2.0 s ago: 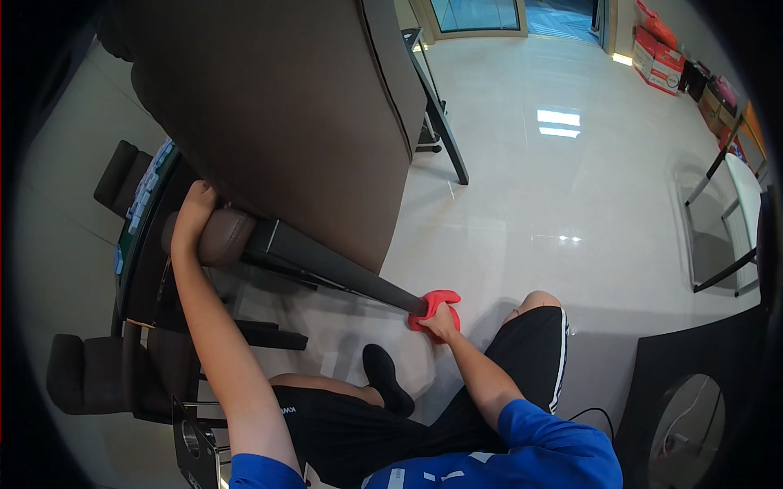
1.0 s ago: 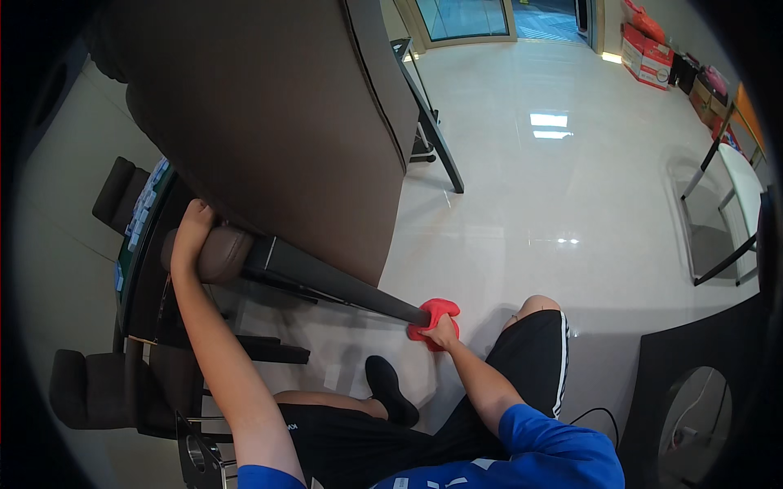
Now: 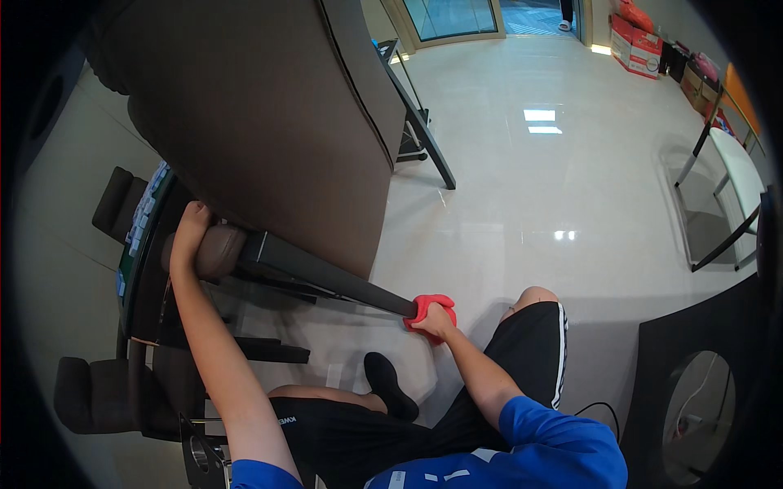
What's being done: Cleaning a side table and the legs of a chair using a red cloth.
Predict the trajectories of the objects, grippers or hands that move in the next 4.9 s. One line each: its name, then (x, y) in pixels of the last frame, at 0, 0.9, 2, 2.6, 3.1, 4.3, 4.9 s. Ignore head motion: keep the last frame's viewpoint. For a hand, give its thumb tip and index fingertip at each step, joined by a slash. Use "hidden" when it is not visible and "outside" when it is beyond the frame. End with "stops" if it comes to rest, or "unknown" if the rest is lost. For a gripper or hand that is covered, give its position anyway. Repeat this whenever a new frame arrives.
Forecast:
red cloth: (431, 315) (413, 320) (400, 313) (416, 313) (394, 313) (417, 317) (384, 309)
right hand: (409, 324)/(416, 309) (400, 328)/(401, 309) (391, 322)/(393, 301) (399, 323)/(403, 305) (382, 322)/(385, 299) (402, 323)/(404, 307) (367, 316)/(370, 293)

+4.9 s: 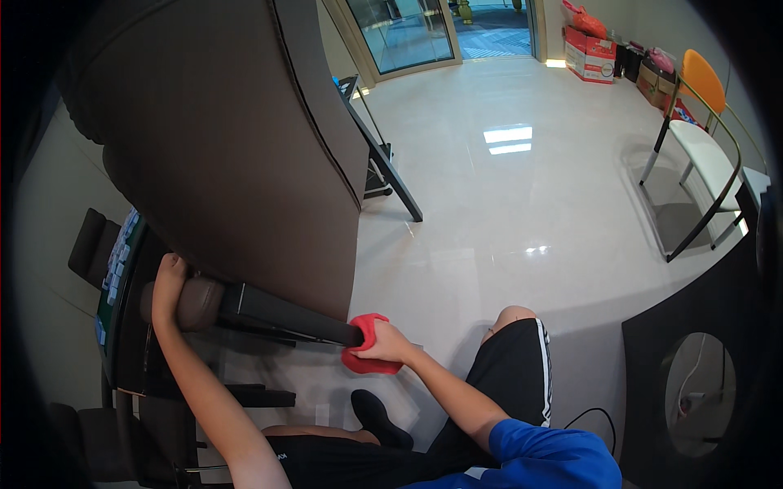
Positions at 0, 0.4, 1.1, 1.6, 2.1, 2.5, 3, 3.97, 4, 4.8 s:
red cloth: (369, 344) (392, 350) (371, 341) (414, 345) (390, 342) (390, 346) (399, 345) (415, 346) (412, 346) (397, 346)
left hand: (186, 251)/(191, 266) (185, 251)/(190, 264) (185, 249)/(189, 262) (186, 241)/(191, 258) (182, 250)/(186, 260) (178, 257)/(181, 255) (180, 251)/(184, 257) (179, 251)/(180, 248) stops
right hand: (354, 353)/(354, 329) (376, 357)/(376, 338) (357, 352)/(361, 328) (395, 356)/(400, 341) (372, 355)/(378, 334) (373, 358)/(376, 338) (379, 354)/(382, 336) (391, 357)/(400, 346) (391, 357)/(401, 346) (378, 356)/(381, 343)

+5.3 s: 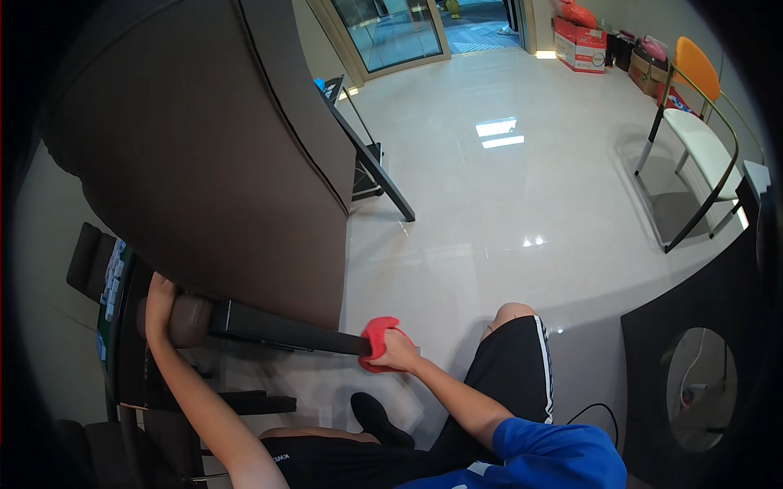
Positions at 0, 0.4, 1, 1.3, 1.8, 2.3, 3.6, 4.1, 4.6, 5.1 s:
red cloth: (382, 344) (385, 348) (390, 344) (365, 345) (392, 350) (401, 349) (398, 346) (375, 347) (374, 350) (384, 348)
left hand: (172, 267)/(175, 262) (171, 267)/(168, 256) (174, 265)/(173, 255) (174, 264)/(172, 254) (171, 265)/(176, 265) (176, 259)/(182, 272) (177, 260)/(183, 264) (179, 266)/(177, 256) (181, 265)/(184, 272) (191, 249)/(194, 273)
right hand: (368, 359)/(370, 339) (370, 360)/(370, 340) (372, 356)/(374, 340) (354, 358)/(355, 333) (377, 360)/(377, 341) (384, 358)/(387, 340) (381, 356)/(382, 338) (361, 356)/(357, 334) (362, 357)/(357, 334) (373, 357)/(374, 334)

